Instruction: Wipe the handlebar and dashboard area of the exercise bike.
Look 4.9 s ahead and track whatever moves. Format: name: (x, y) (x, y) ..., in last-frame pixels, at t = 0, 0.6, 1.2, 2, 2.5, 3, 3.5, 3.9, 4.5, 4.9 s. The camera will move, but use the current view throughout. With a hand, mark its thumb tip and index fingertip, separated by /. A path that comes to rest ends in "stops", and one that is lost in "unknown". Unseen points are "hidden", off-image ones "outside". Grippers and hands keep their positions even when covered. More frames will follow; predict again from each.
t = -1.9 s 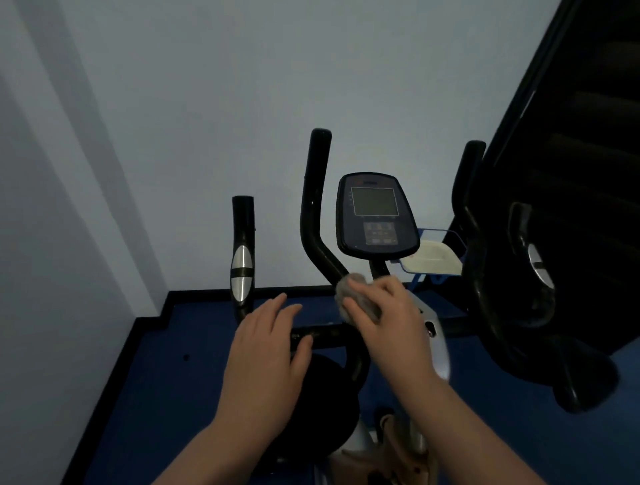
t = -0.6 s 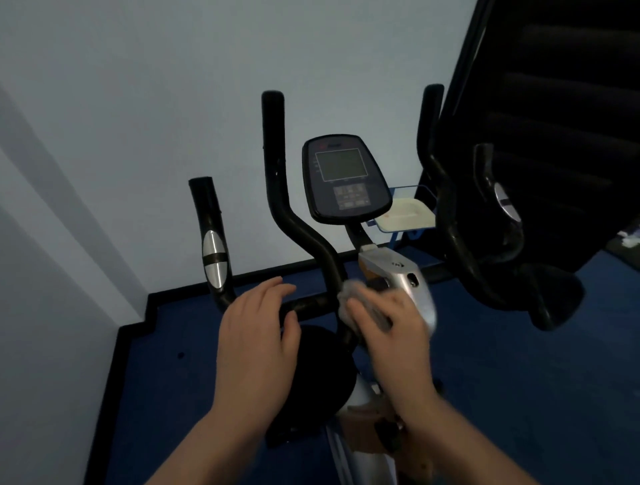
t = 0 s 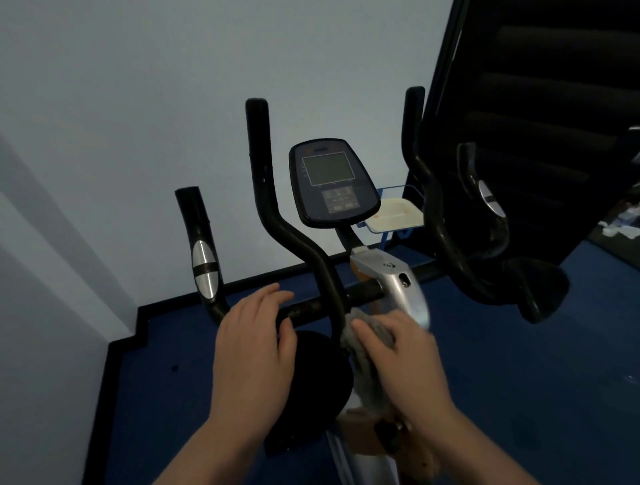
grey cleaning cloth: (364, 345) (309, 250) (292, 238) (247, 186) (246, 162) (265, 180) (281, 190) (281, 187) (266, 112) (259, 113)
left hand: (287, 322)/(293, 293) (285, 319)/(276, 283) (287, 330)/(270, 293) (219, 192)/(197, 167) (213, 198)/(207, 182) (214, 197)/(210, 176) stops
right hand: (356, 320)/(355, 333) (296, 244)/(295, 234) (285, 249)/(283, 232) (242, 192)/(240, 186) (246, 179)/(249, 174) (251, 171)/(256, 170) (280, 162)/(280, 175) (273, 163)/(278, 176) (258, 102)/(259, 88) (247, 89)/(248, 106)

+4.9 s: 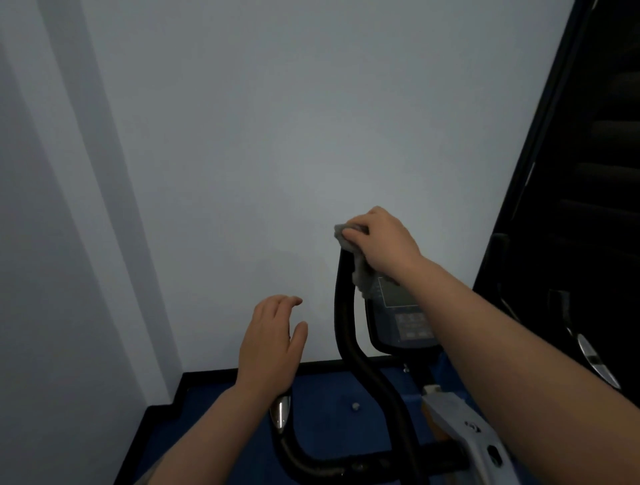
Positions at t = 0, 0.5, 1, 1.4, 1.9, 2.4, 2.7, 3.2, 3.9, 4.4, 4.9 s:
grey cleaning cloth: (353, 248) (356, 254) (345, 265) (341, 270) (344, 318) (345, 342) (340, 325) (332, 328) (340, 254) (357, 279) (362, 290)
right hand: (347, 229)/(345, 241) (357, 229)/(359, 246) (341, 277)/(339, 264) (336, 282)/(335, 276) (344, 327)/(336, 321) (343, 348)/(336, 347) (336, 331)/(333, 324) (324, 332)/(326, 326) (338, 266)/(338, 261) (361, 267)/(363, 249) (359, 275)/(358, 261)

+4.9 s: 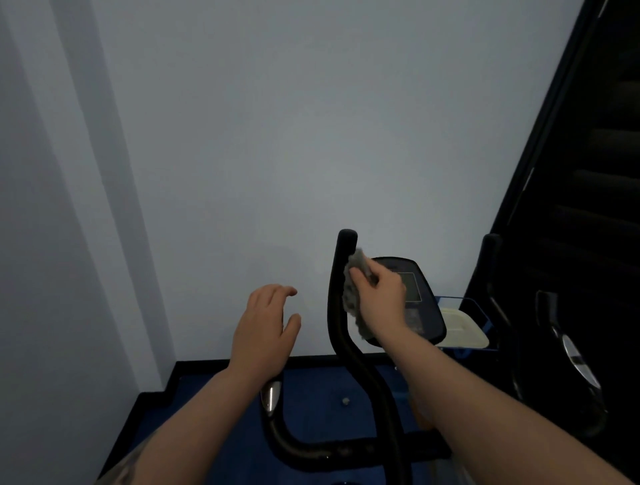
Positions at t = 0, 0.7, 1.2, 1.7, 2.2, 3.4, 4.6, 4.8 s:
grey cleaning cloth: (356, 283) (353, 268) (341, 237) (331, 289) (350, 326) (355, 311) (329, 255) (321, 285)
right hand: (354, 269)/(353, 255) (355, 255)/(348, 264) (345, 241)/(337, 235) (336, 303)/(328, 294) (338, 315)/(329, 308) (349, 318)/(344, 319) (332, 269)/(332, 266) (322, 285)/(321, 282)

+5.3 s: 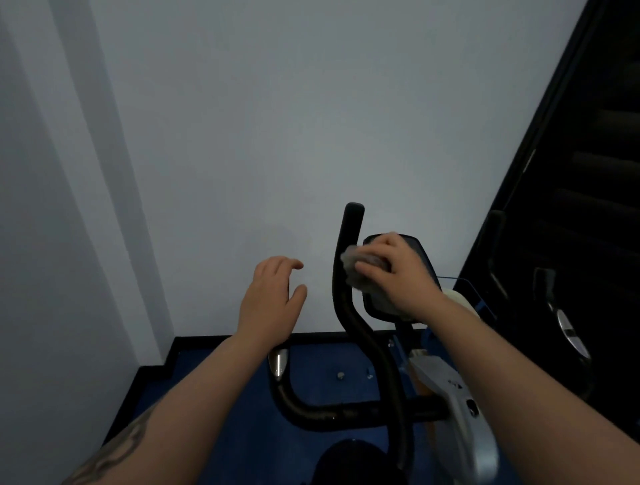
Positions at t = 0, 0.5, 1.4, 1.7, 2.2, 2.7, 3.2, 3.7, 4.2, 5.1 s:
grey cleaning cloth: (360, 268) (341, 279) (374, 235) (368, 281) (374, 293) (355, 290) (341, 278) (326, 286) (351, 277) (369, 306)
right hand: (356, 265)/(350, 256) (340, 278)/(334, 273) (379, 212)/(373, 213) (365, 255)/(361, 264) (366, 273)/(370, 289) (351, 286)/(360, 306) (335, 285)/(332, 272) (330, 285)/(323, 278) (360, 266)/(357, 250) (358, 295)/(356, 290)

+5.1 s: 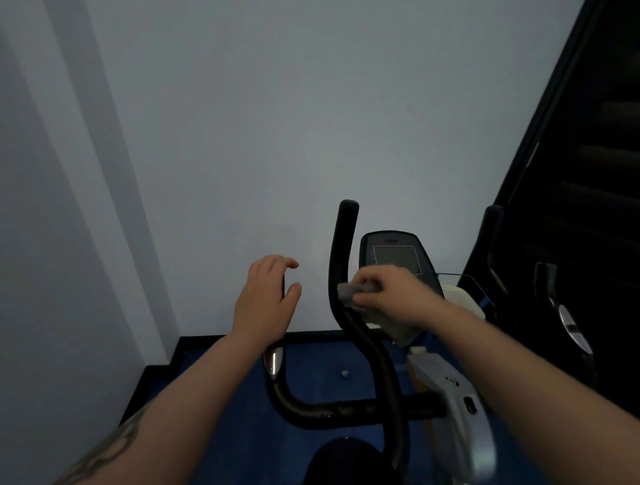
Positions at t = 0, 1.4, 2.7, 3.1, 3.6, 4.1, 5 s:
grey cleaning cloth: (364, 304) (360, 329) (392, 348) (368, 332) (373, 360) (395, 380) (384, 365)
left hand: (295, 280)/(296, 262) (298, 282)/(295, 262) (341, 414)/(355, 410) (340, 414)/(352, 410) (338, 409)/(350, 408) (340, 410)/(352, 408) (340, 411)/(355, 412)
right hand: (353, 293)/(351, 289) (356, 321)/(358, 331) (390, 355)/(386, 335) (349, 340)/(374, 339) (374, 372)/(371, 352) (393, 377)/(392, 364) (387, 368)/(381, 339)

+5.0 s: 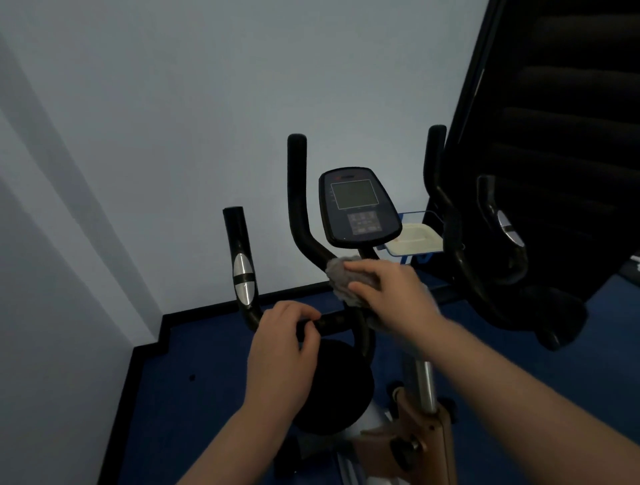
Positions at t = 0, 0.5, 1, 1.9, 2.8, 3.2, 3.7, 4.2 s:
grey cleaning cloth: (348, 280) (368, 329) (383, 368) (380, 333) (392, 341) (384, 375) (380, 299) (368, 293)
right hand: (350, 281)/(342, 259) (368, 345)/(365, 320) (375, 365)/(374, 346) (385, 328)/(382, 305) (395, 338)/(391, 312) (376, 357)/(387, 358) (382, 276)/(387, 262) (367, 281)/(366, 258)

